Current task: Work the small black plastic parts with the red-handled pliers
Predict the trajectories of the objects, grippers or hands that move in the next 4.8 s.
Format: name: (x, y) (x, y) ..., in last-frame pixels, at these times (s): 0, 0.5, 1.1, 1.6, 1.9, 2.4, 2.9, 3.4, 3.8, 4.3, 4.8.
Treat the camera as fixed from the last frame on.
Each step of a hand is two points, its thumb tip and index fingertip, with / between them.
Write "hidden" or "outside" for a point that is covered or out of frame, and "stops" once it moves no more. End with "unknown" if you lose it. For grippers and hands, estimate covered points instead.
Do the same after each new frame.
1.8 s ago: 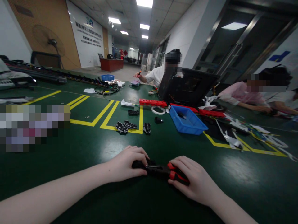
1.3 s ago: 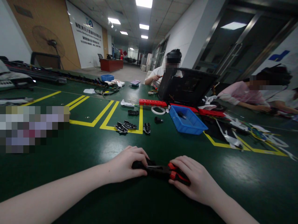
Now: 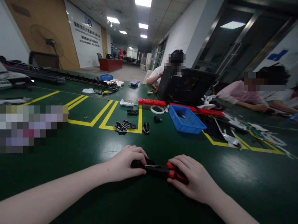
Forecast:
right hand: (170, 177)/(168, 163) (169, 177)/(167, 162) (169, 175)/(167, 159) (169, 175)/(167, 158) (169, 176)/(167, 158) (168, 176)/(167, 160) (170, 175)/(168, 158) (171, 174)/(169, 159) (171, 175)/(168, 160) (172, 174)/(169, 158) (170, 173)/(168, 157)

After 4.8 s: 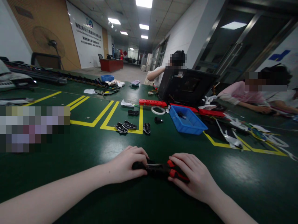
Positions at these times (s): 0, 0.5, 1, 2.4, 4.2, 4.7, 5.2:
red-handled pliers: (169, 170) (169, 171) (168, 171) (172, 168) (178, 155) (178, 156) (172, 165)
right hand: (172, 174)/(169, 158) (171, 176)/(169, 160) (169, 177)/(167, 162) (177, 168)/(173, 154) (175, 158)/(177, 145) (175, 160)/(180, 149) (169, 169)/(175, 158)

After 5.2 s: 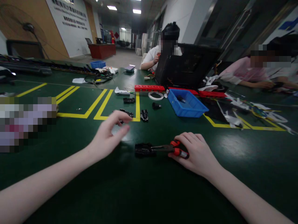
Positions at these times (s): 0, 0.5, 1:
black plastic part: (145, 150) (139, 151) (138, 151)
left hand: (134, 134)/(138, 127) (141, 155)/(147, 151) (140, 155)/(145, 153)

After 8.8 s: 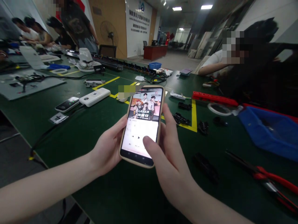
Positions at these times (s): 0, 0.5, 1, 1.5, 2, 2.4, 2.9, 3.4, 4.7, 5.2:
smartphone in beige case: (142, 126) (137, 124) (140, 123) (136, 125) (136, 125) (134, 124) (132, 126) (128, 122) (130, 124) (130, 125)
left hand: (128, 118)/(133, 112) (125, 116)/(128, 109) (128, 115)/(130, 106) (124, 116)/(129, 108) (124, 115)/(129, 109) (122, 116)/(127, 109) (122, 115)/(126, 110) (121, 113)/(128, 110) (121, 114)/(127, 112) (121, 116)/(127, 112)
right hand: (144, 135)/(161, 102) (141, 134)/(155, 105) (138, 134)/(159, 106) (150, 131)/(154, 106) (120, 151)/(155, 110) (122, 150)/(151, 111) (123, 149)/(149, 113) (124, 150)/(139, 119) (122, 149)/(142, 117) (123, 148)/(143, 117)

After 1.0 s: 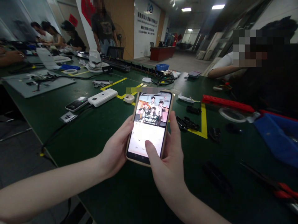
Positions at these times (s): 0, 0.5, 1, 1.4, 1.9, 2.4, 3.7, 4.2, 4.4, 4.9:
smartphone in beige case: (149, 128) (146, 129) (145, 129) (143, 128) (141, 130) (136, 125) (138, 128) stops
left hand: (138, 119)/(139, 109) (133, 119)/(138, 110) (134, 119)/(137, 112) (131, 119)/(136, 112) (131, 118)/(134, 113) (129, 115)/(136, 112) (130, 117)/(135, 114) (130, 119)/(135, 115) stops
right hand: (148, 139)/(170, 111) (161, 138)/(165, 110) (128, 155)/(166, 114) (130, 154)/(162, 115) (131, 153)/(159, 118) (132, 155)/(148, 122) (129, 153)/(151, 121) stops

